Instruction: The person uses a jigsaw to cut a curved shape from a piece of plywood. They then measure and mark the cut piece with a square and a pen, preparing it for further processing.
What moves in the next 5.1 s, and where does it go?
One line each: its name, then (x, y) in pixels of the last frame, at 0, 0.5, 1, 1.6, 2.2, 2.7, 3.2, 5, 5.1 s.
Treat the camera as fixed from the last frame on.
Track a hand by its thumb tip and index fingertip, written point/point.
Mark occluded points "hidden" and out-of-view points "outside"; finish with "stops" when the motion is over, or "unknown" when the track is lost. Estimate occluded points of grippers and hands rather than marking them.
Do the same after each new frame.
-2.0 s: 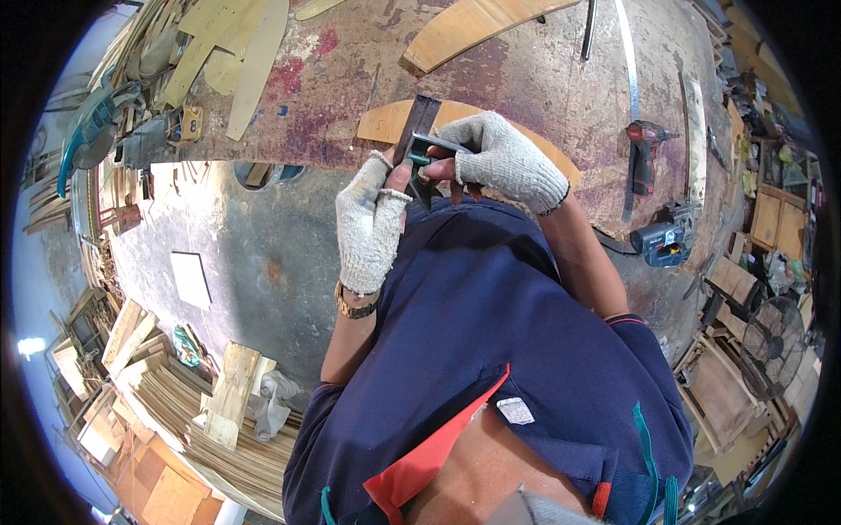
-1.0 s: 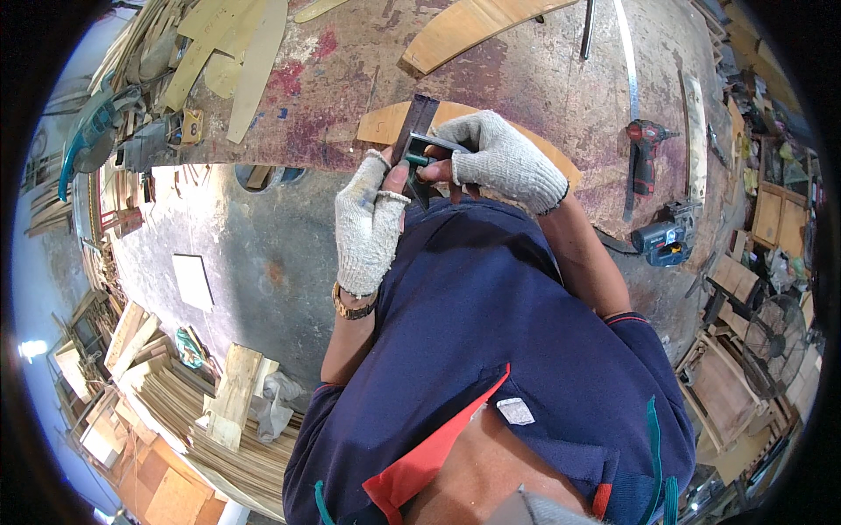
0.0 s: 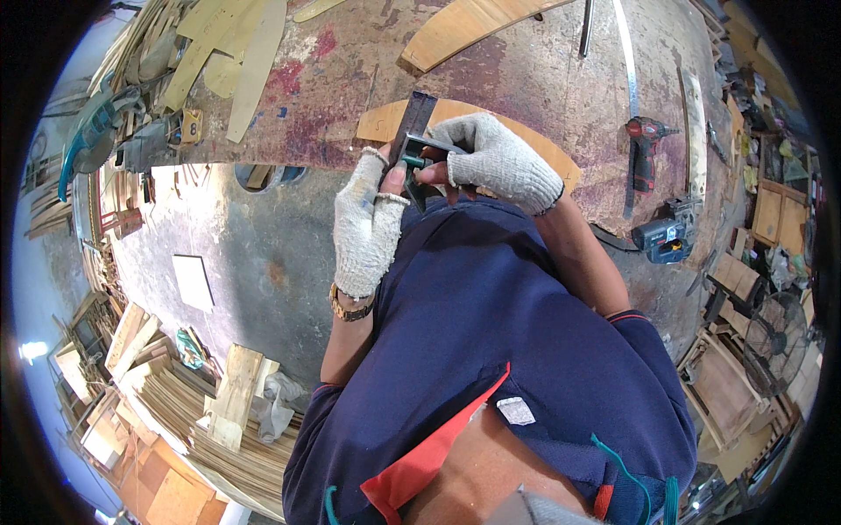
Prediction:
combination square with green head: (407, 151) (404, 152) (405, 150) (404, 151) (403, 149) (405, 150) (423, 165) (449, 94) (448, 92)
left hand: (398, 167)/(399, 150) (397, 167)/(399, 155) (395, 166)/(398, 151) (396, 165)/(398, 150) (397, 164)/(399, 149) (398, 164)/(399, 152) (422, 178)/(421, 165) (450, 127)/(459, 100) (448, 126)/(457, 100)
right hand: (421, 176)/(430, 172) (424, 176)/(425, 169) (426, 174)/(425, 167) (422, 176)/(430, 169) (427, 173)/(428, 168) (424, 174)/(426, 170) (435, 185)/(437, 187) (497, 121)/(481, 129) (502, 116)/(484, 126)

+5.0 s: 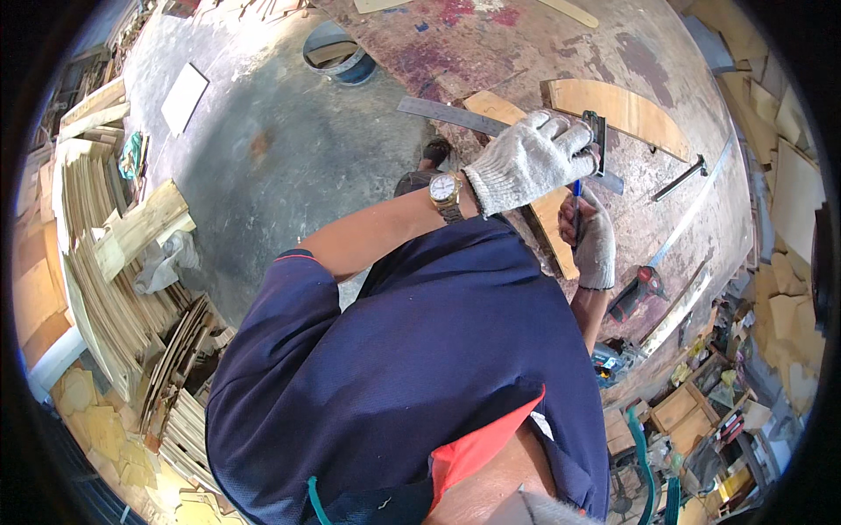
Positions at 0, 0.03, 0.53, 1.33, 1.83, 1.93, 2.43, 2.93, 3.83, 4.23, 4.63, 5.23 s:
combination square with green head: (589, 147) (589, 145) (491, 125) (454, 132) (459, 127) (462, 125) (458, 107) (458, 107) (458, 107) (465, 117) (470, 124) (480, 138)
blue and white pen: (577, 217) (579, 213) (610, 222) (597, 228) (595, 189) (573, 177) (513, 92) (501, 99) (499, 101) (507, 111) (513, 119) (520, 134)
blue pen cap: (577, 189) (580, 187) (615, 212) (600, 216) (612, 215) stops
left hand: (566, 166)/(590, 157) (565, 164)/(589, 155) (486, 138)/(494, 119) (445, 134)/(441, 124) (453, 118)/(446, 116) (458, 115)/(450, 112) (452, 109)/(450, 97) (454, 106)/(447, 103) (454, 101)/(445, 103) (459, 110)/(450, 109) (464, 118)/(455, 120) (473, 131)/(464, 131)
right hand: (585, 189)/(562, 181) (590, 189)/(567, 181) (608, 211)/(598, 211) (599, 221)/(586, 231) (580, 192)/(588, 176) (570, 173)/(572, 156) (505, 88)/(499, 90) (493, 98)/(491, 96) (490, 102)/(491, 99) (497, 112)/(497, 106) (504, 120)/(503, 114) (512, 135)/(510, 130)

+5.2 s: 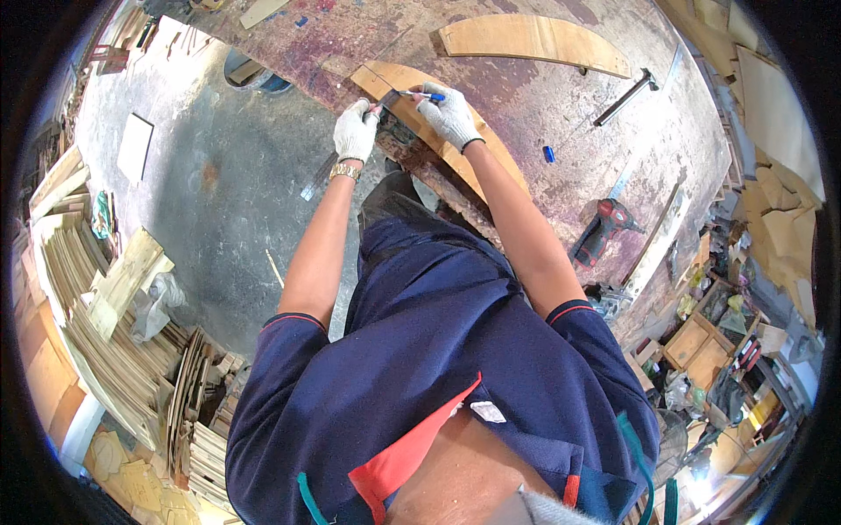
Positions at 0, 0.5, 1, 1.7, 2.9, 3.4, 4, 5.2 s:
combination square with green head: (388, 113) (408, 132) (421, 143) (432, 154) (442, 166) (447, 172) (460, 186) (471, 198)
blue and white pen: (424, 96) (447, 114) (463, 131) (469, 139) (485, 159) (488, 162) (501, 179) (502, 194)
left hand: (378, 108)/(371, 111) (397, 126)/(391, 125) (413, 137)/(405, 138) (424, 149)/(416, 147) (434, 161)/(427, 162) (442, 170)/(434, 169) (456, 183)/(448, 182) (467, 195)/(458, 196)
right hand: (415, 100)/(413, 96) (438, 119)/(434, 113) (453, 134)/(450, 127) (463, 144)/(459, 137) (478, 163)/(473, 155) (480, 167)/(475, 159) (494, 181)/(487, 172) (499, 197)/(495, 187)

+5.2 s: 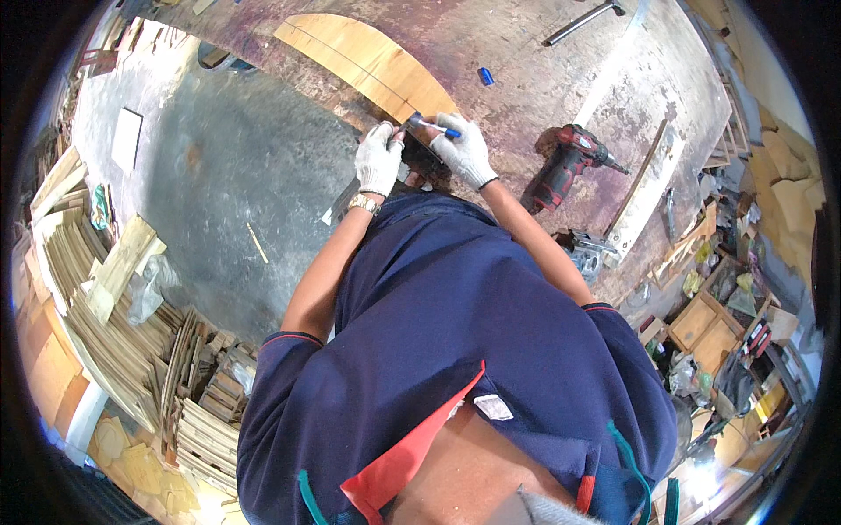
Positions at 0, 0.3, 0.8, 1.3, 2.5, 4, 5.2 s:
combination square with green head: (407, 136) (404, 132) (377, 114) (378, 115) (403, 132) (419, 142) (307, 177)
blue and white pen: (439, 127) (453, 108) (421, 91) (414, 92) (444, 112) (461, 125) hidden
curved plywood piece: (377, 67) (373, 64) (359, 54) (359, 54) (359, 54) (359, 54) (374, 79)
left hand: (402, 134)/(394, 136) (394, 127)/(388, 128) (368, 106)/(361, 103) (368, 107)/(361, 106) (395, 128)/(388, 129) (406, 146)/(403, 143) (293, 176)/(296, 176)
right hand: (434, 131)/(431, 121) (446, 105)/(440, 100) (408, 97)/(409, 92) (405, 99)/(406, 92) (433, 114)/(428, 108) (454, 127)/(450, 125) (423, 101)/(420, 105)

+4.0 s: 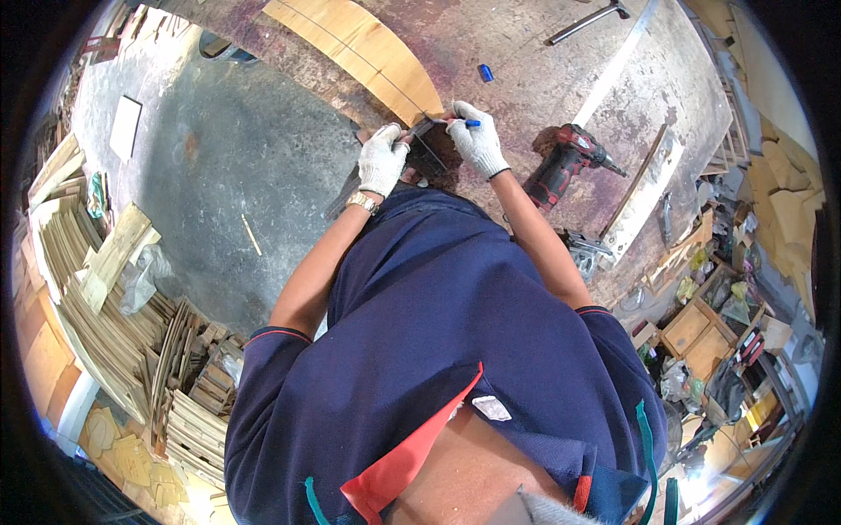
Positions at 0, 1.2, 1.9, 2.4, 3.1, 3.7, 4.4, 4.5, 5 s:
combination square with green head: (417, 138) (302, 169) (289, 99) (229, 91) (288, 81) (297, 56) (289, 56) stops
blue and white pen: (460, 122) hidden hidden (290, 89) (419, 45) (319, 23) (311, 25) stops
curved plywood piece: (368, 51) (374, 72) (429, 61) (358, 50) (357, 59) (339, 68) stops
left hand: (403, 141)/(400, 139) (289, 167)/(292, 168) (273, 91)/(277, 92) (217, 86)/(223, 89) (278, 74)/(277, 71) (286, 63)/(287, 50) (281, 56)/(280, 57) stops
right hand: (452, 124)/(449, 122) (422, 96)/(419, 100) (409, 101)/(417, 105) (294, 64)/(291, 67) (375, 90)/(404, 45) (314, 20)/(315, 24) (304, 28)/(309, 27) stops

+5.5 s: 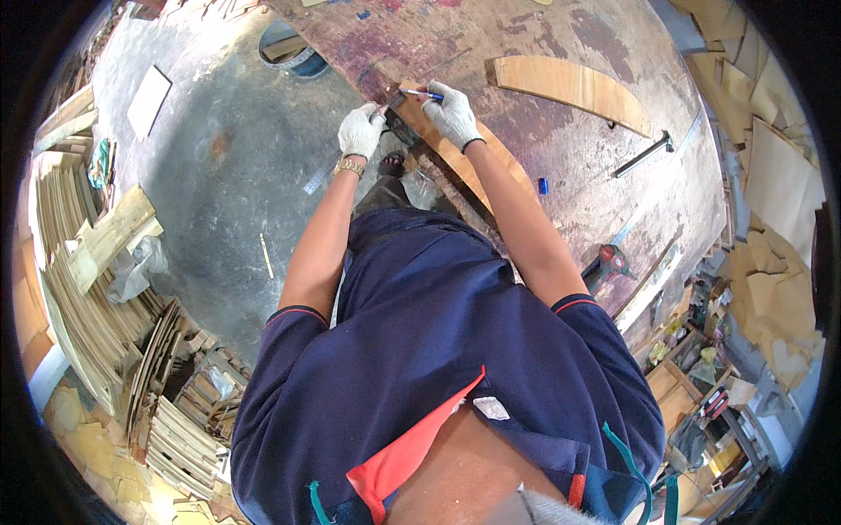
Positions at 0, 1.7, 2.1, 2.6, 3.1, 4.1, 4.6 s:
combination square with green head: (389, 114) (358, 179) (367, 181) (374, 184) (387, 182) (386, 114) (385, 114)
blue and white pen: (423, 94) (448, 105) (448, 95) (448, 100) (477, 92) (428, 89) (424, 90)
curved plywood piece: (459, 160) (503, 166) (500, 160) (484, 163) stops
left hand: (384, 108)/(376, 110) (349, 176)/(349, 185) (354, 179)/(356, 184) (362, 184)/(361, 187) (371, 181)/(371, 183) (380, 111)/(377, 104) (379, 112)/(373, 104)
right hand: (421, 97)/(421, 94) (418, 131)/(429, 111) (425, 124)/(431, 116) (428, 128)/(433, 125) (449, 109)/(452, 108) (422, 96)/(419, 89) (419, 96)/(415, 90)

